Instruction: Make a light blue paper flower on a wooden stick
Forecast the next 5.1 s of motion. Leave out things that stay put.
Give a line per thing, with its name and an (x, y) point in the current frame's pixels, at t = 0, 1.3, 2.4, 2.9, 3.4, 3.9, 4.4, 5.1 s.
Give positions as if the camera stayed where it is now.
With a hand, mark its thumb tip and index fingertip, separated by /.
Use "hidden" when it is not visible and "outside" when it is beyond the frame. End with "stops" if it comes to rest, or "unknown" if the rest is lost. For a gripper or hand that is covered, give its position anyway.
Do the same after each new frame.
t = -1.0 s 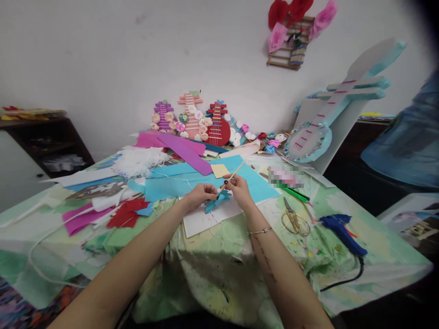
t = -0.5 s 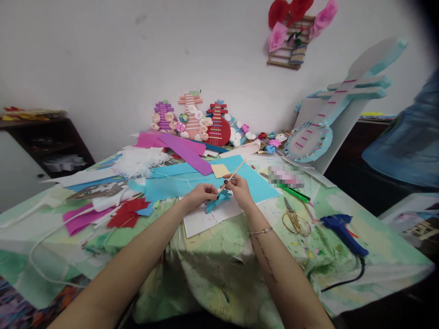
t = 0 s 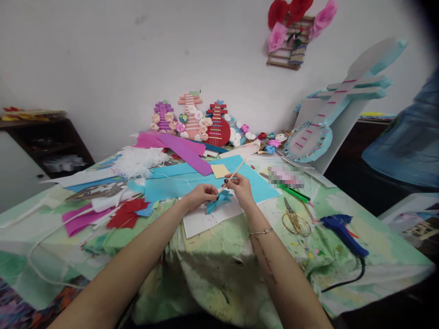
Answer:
light blue paper flower: (217, 200) (217, 194) (216, 191) (215, 197) (215, 195) stops
wooden stick: (231, 176) (237, 176) (222, 175) (220, 178) (222, 177) (221, 180) (220, 178) (223, 176)
left hand: (220, 199)/(217, 197) (214, 191)/(213, 188) (209, 188)/(211, 187) (218, 195)/(217, 188) stops
right hand: (224, 180)/(226, 177) (241, 176)/(241, 165) (222, 187)/(222, 187) (220, 188)/(224, 190) (221, 184)/(226, 188) (217, 191)/(220, 189) (218, 190)/(222, 188) (218, 188)/(221, 186)

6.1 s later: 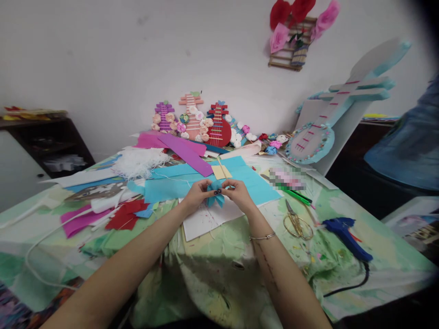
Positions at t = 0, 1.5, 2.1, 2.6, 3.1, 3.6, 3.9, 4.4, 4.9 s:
left hand: (219, 192)/(214, 189) (216, 189)/(214, 191) (219, 190)/(219, 190) (217, 191)/(218, 192) (216, 189)/(216, 192) (216, 189)/(214, 191) (216, 190)/(214, 190) (216, 190)/(213, 188) (213, 185)/(214, 181)
right hand: (218, 189)/(223, 189) (220, 190)/(225, 191) (218, 190)/(221, 191) (218, 190)/(219, 192) (219, 191)/(224, 193) (219, 192)/(224, 194) (219, 194)/(223, 195) (217, 195)/(220, 196) (233, 189)/(222, 176)

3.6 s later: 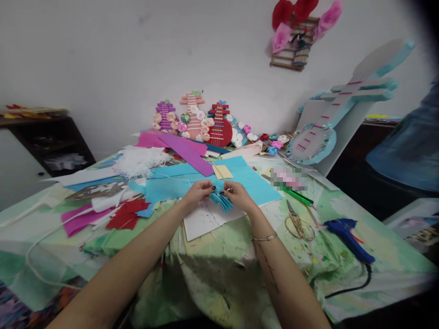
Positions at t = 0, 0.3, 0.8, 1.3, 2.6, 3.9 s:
wooden stick: (223, 179) (221, 181) (221, 181) (225, 179) (228, 183) (232, 183)
left hand: (218, 189)/(215, 191) (218, 189)/(215, 190) (218, 190)/(214, 187) (215, 185)/(215, 181) stops
right hand: (221, 192)/(226, 194) (220, 194)/(224, 195) (218, 195)/(222, 196) (234, 189)/(224, 176) (229, 185)/(228, 186) (230, 183)/(232, 186)

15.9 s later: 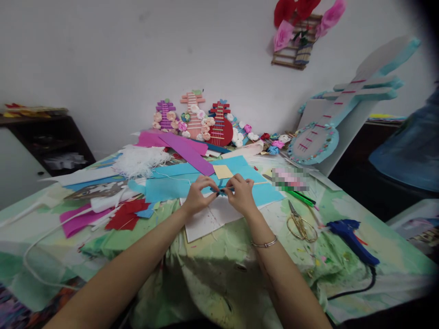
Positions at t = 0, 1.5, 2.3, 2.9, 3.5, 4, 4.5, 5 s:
wooden stick: (239, 186) (240, 186) (246, 210) (244, 214) (244, 204) (242, 180) (239, 168) (239, 170)

